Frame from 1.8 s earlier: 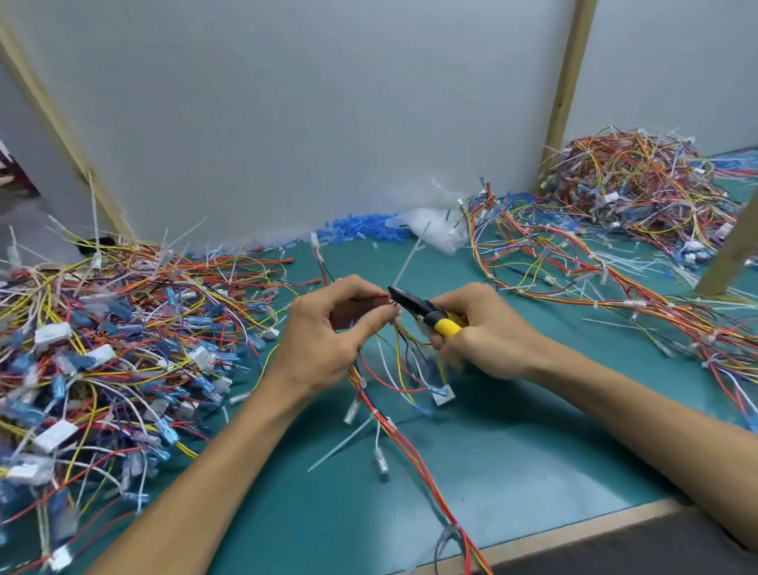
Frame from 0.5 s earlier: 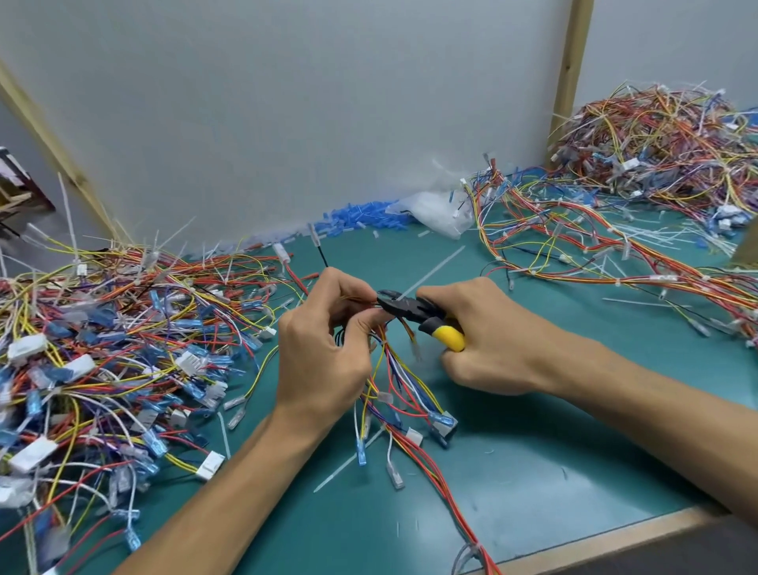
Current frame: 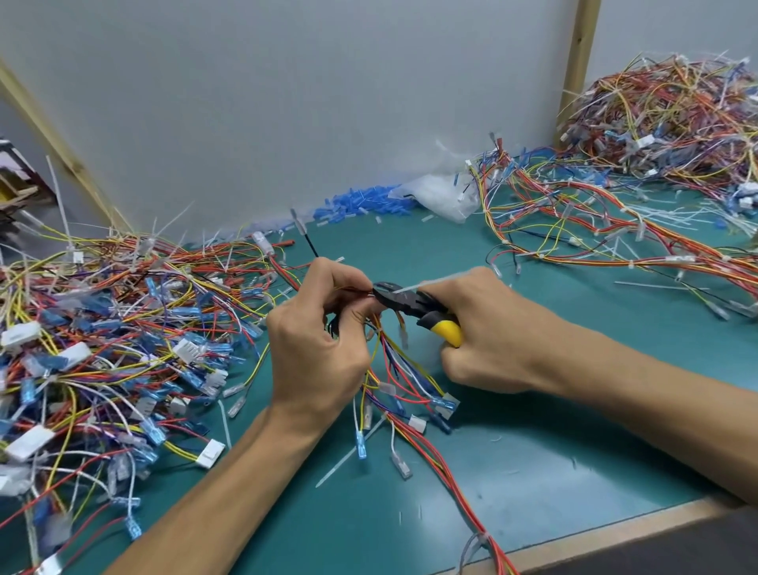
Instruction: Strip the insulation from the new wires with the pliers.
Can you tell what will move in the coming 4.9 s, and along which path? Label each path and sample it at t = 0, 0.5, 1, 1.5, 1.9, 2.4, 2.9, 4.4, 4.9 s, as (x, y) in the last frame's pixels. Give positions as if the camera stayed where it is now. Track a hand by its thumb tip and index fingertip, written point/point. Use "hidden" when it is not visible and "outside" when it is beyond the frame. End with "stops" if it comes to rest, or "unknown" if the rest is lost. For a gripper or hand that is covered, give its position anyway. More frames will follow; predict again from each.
yellow and black pliers: (434, 320) (434, 315) (434, 304) (439, 305) (443, 307) (436, 309) (438, 307) (419, 310) (423, 289)
multicolored wire harness: (383, 379) (386, 383) (383, 377) (379, 376) (382, 380) (378, 380) (382, 379) (368, 365) (359, 360)
left hand: (359, 293)/(360, 285) (364, 292)/(366, 282) (371, 282)/(370, 275) (369, 284)/(369, 277) (373, 288)/(370, 282) (371, 284)/(368, 281) (374, 285)/(370, 283) (358, 278)/(353, 274) (352, 276)/(344, 268)
right hand: (458, 334)/(455, 324) (455, 329)/(465, 323) (451, 320)/(448, 307) (452, 320)/(445, 304) (464, 319)/(472, 310) (459, 332)/(454, 319) (464, 331)/(468, 320) (406, 347)/(422, 312) (395, 310)/(431, 303)

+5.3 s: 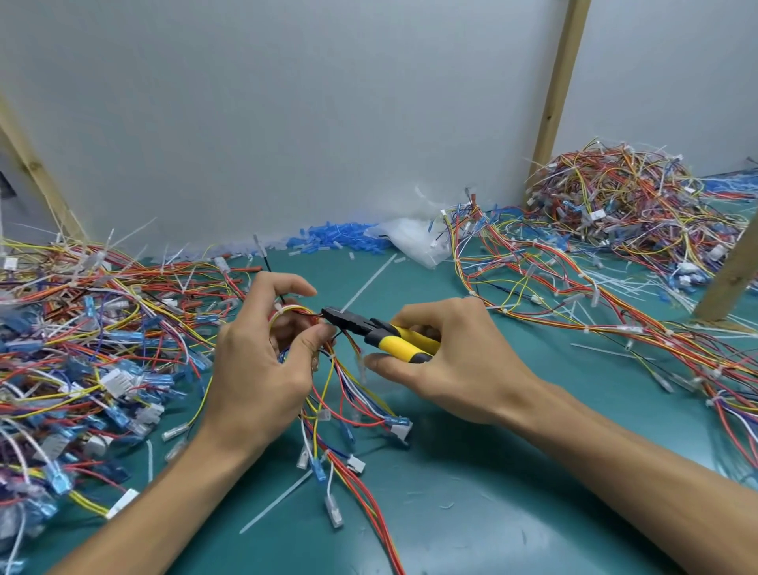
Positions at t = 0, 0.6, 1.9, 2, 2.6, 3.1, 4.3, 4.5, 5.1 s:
left hand: (325, 326)/(312, 295) (330, 331)/(313, 291) (318, 311)/(299, 307) (318, 311)/(298, 305) (319, 308)/(309, 307) (317, 305)/(310, 306) (318, 310)/(304, 306) (320, 312)/(309, 309) (331, 311)/(322, 312)
right hand: (366, 355)/(402, 361) (360, 368)/(404, 358) (389, 357)/(402, 337) (385, 357)/(402, 338) (382, 364)/(398, 347) (375, 370)/(397, 347) (377, 362)/(402, 345) (378, 365)/(407, 356) (382, 365)/(415, 363)

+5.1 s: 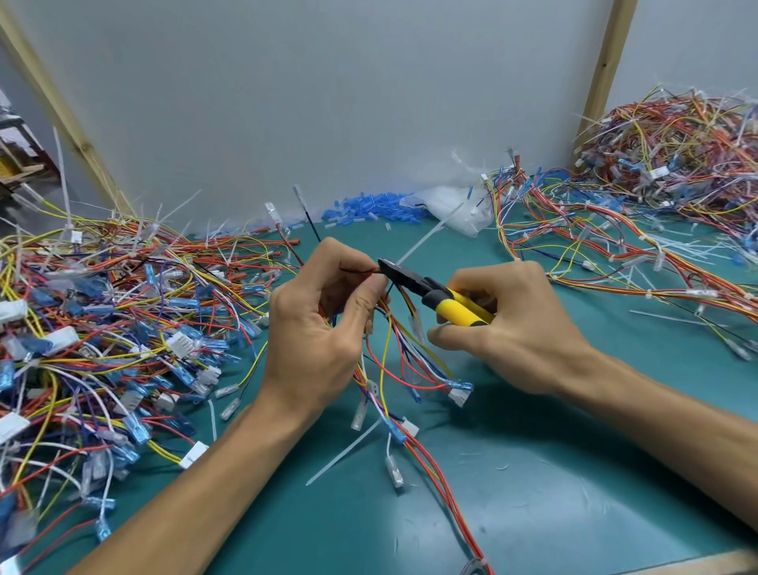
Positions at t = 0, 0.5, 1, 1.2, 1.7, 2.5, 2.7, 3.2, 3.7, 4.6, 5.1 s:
multicolored wire harness: (373, 379) (373, 384) (374, 383) (372, 382) (369, 384) (373, 385) (374, 383) (361, 382) (357, 382) (359, 384) (352, 385)
left hand: (380, 275)/(371, 275) (367, 280)/(362, 276) (373, 279)/(366, 276) (375, 279)/(375, 277) (384, 286)/(381, 288) (379, 279)/(379, 274) (384, 282)/(376, 278) (383, 279)/(371, 280) (374, 267)/(358, 269) stops
right hand: (430, 330)/(464, 328) (431, 324)/(451, 313) (443, 325)/(464, 329) (439, 329)/(465, 330) (437, 324)/(463, 322) (443, 321)/(453, 301) (450, 320)/(476, 313) (436, 336)/(449, 324) (442, 340)/(433, 318) (465, 341)/(452, 326) (463, 334)/(445, 321)

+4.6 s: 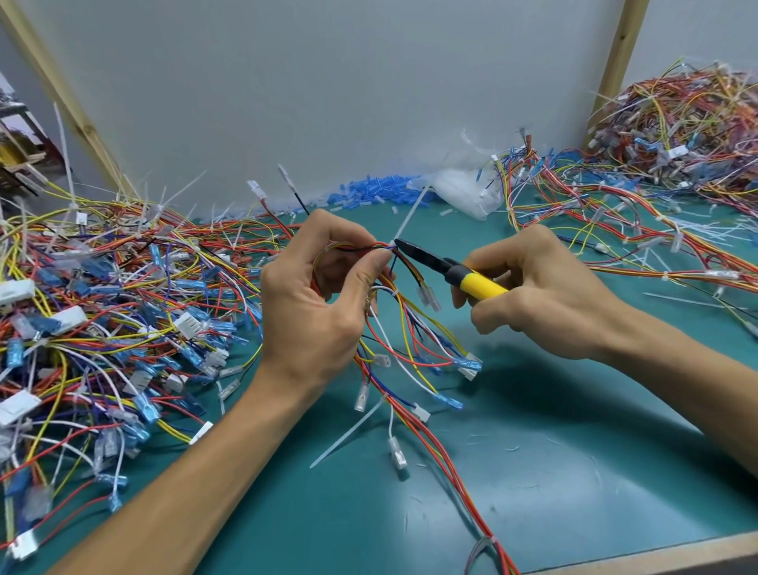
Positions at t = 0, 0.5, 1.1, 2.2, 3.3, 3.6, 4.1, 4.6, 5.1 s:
yellow and black pliers: (464, 277) (465, 277) (463, 278) (465, 281) (481, 245) (489, 232) (537, 208) (592, 189) (581, 194)
multicolored wire harness: (367, 365) (361, 366) (360, 367) (370, 367) (345, 333) (351, 326) (395, 318) (390, 303) (365, 298)
left hand: (382, 250)/(368, 247) (381, 253)/(367, 253) (382, 254)/(370, 254) (391, 256)/(379, 257) (358, 273)/(351, 227) (378, 284)/(357, 204) (395, 300)/(393, 204) (348, 254)/(360, 208) (379, 258)/(402, 269)
right hand: (476, 322)/(462, 308) (473, 316)/(455, 302) (473, 324)/(448, 305) (491, 332)/(471, 328) (480, 277)/(494, 265) (462, 259)/(476, 256) (483, 231)/(521, 233) (525, 207)/(561, 215) (520, 220)/(558, 222)

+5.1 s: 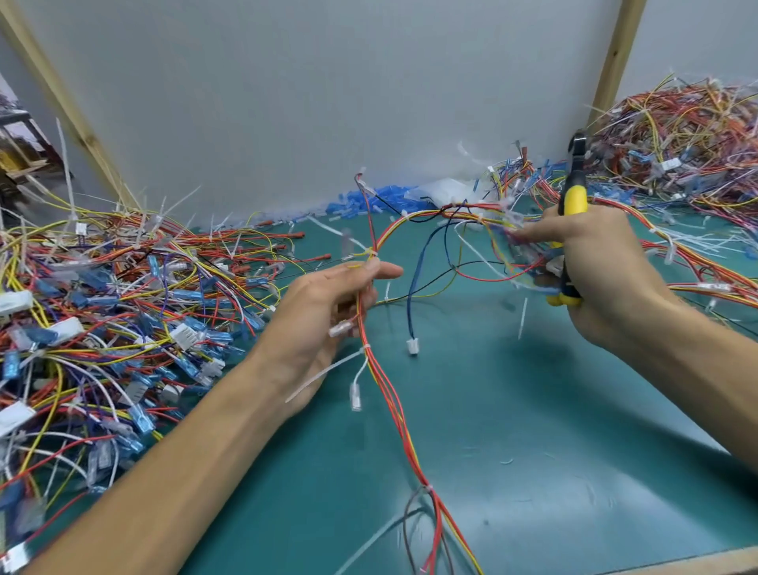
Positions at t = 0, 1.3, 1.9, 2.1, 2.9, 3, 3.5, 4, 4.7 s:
yellow and black pliers: (574, 207) (457, 276) (453, 280) (453, 284) (457, 279) (456, 278) (453, 284) (456, 293) (485, 314)
multicolored wire harness: (361, 308) (350, 329) (360, 336) (370, 348) (369, 347) (370, 348) (375, 359) (372, 372) (358, 383)
left hand: (375, 269)/(398, 280) (373, 265)/(369, 289) (391, 282)/(381, 296) (401, 294)/(394, 300) (400, 301)/(413, 308) (399, 303)/(412, 308) (404, 303)/(414, 312) (400, 279)/(404, 286) (373, 268)/(388, 265)
right hand: (515, 232)/(552, 235) (456, 295)/(462, 279) (450, 292)/(447, 268) (452, 296)/(442, 273) (474, 295)/(451, 262) (477, 295)/(453, 261) (473, 296)/(451, 265) (443, 321)/(465, 324) (439, 312)/(411, 353)

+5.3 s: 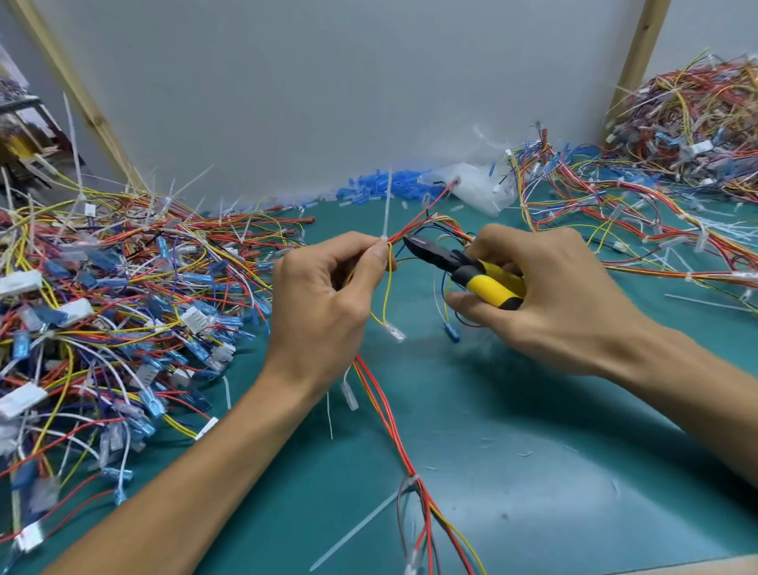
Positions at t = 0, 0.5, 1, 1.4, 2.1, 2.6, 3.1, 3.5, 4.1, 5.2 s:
multicolored wire harness: (359, 359) (363, 372) (362, 373) (363, 376) (357, 375) (353, 374) (353, 377) stops
left hand: (381, 242)/(393, 270) (390, 256)/(390, 286) (384, 259)/(383, 288) (386, 261)/(383, 291) (373, 269)/(384, 284) (368, 274)/(376, 292) (370, 276)/(378, 294) (368, 282)/(373, 300) (375, 286)/(377, 307) (380, 290)/(382, 311)
right hand: (453, 297)/(477, 281) (464, 287)/(482, 277) (462, 288)/(482, 282) (467, 285)/(476, 276) (480, 282)/(477, 261) (471, 283)/(470, 260) (469, 280)/(481, 276) (469, 283)/(477, 275) (464, 288)/(471, 275) (482, 289)/(482, 276)

